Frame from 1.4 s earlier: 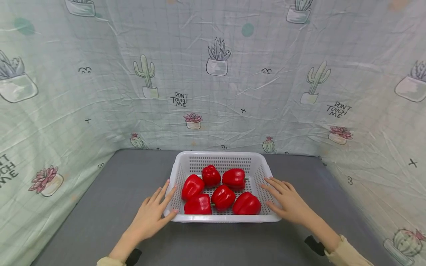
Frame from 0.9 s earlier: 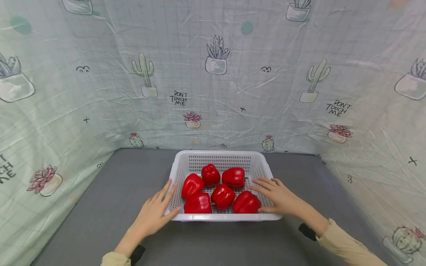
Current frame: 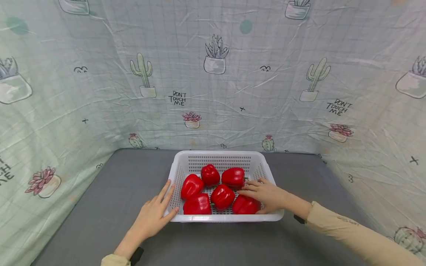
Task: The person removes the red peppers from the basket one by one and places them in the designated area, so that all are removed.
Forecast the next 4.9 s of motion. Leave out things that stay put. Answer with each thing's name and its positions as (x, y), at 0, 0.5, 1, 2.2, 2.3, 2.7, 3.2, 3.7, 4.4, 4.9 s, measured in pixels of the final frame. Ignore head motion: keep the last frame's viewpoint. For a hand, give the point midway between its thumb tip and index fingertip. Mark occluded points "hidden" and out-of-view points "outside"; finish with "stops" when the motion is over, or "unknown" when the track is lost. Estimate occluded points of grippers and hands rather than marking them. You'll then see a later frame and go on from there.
red bell pepper: (246, 205) (246, 204) (247, 204) (262, 187) (264, 186) (269, 182) (279, 172) (289, 166) (290, 160) (287, 160)
right hand: (246, 205) (246, 205) (247, 205) (256, 193) (259, 191) (265, 184) (276, 174) (287, 165) (287, 159) (284, 158)

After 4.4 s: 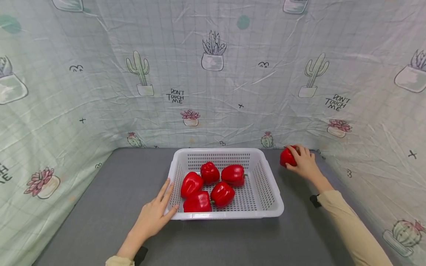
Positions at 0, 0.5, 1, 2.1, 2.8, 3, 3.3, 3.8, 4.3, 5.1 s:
red bell pepper: (290, 157) (286, 157) (282, 157) stops
right hand: (286, 156) (283, 155) (278, 156) (275, 157) (279, 158) (278, 157) (273, 155) (265, 158) (252, 168) (239, 176)

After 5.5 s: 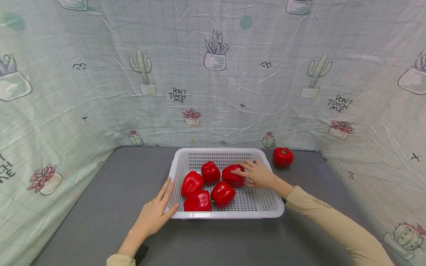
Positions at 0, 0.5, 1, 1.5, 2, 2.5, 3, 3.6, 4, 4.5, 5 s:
red bell pepper: (234, 175) (236, 177) (237, 177) (238, 177) (241, 176) (247, 174) (252, 172) (262, 167) (270, 165) (289, 161) (305, 159)
right hand: (238, 179) (239, 182) (239, 182) (239, 183) (239, 183) (239, 180) (245, 176) (256, 169) (265, 164) (285, 160) (302, 155)

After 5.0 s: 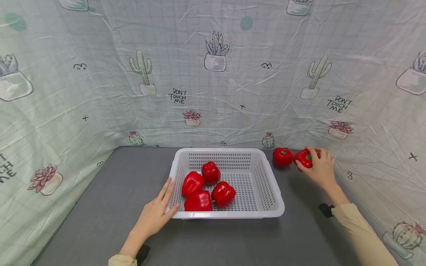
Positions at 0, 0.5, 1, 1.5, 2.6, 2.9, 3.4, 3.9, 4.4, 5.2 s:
right hand: (302, 155) (306, 153) (306, 150) (300, 150) (301, 162) (302, 161) (296, 159) (299, 159) (298, 161) (283, 162)

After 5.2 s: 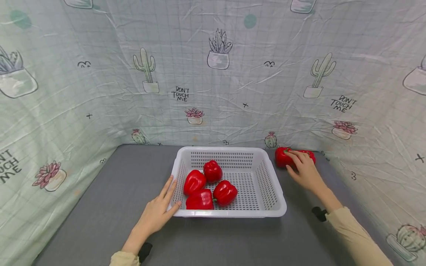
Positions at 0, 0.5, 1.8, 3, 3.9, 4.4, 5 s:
red bell pepper: (225, 192) (225, 192) (225, 192) (226, 195) (231, 186) (237, 182) (245, 176)
right hand: (286, 161) (259, 175) (228, 191) (226, 195) (229, 189) (233, 188) (241, 183)

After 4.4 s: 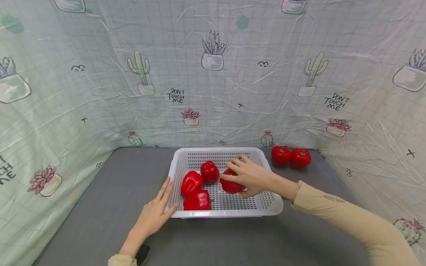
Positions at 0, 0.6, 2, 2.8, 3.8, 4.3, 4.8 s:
red bell pepper: (233, 181) (241, 175) (277, 165) (307, 163) (324, 160) (324, 159) (321, 161)
right hand: (230, 187) (237, 182) (271, 165) (302, 161) (321, 154) (321, 154) (317, 157)

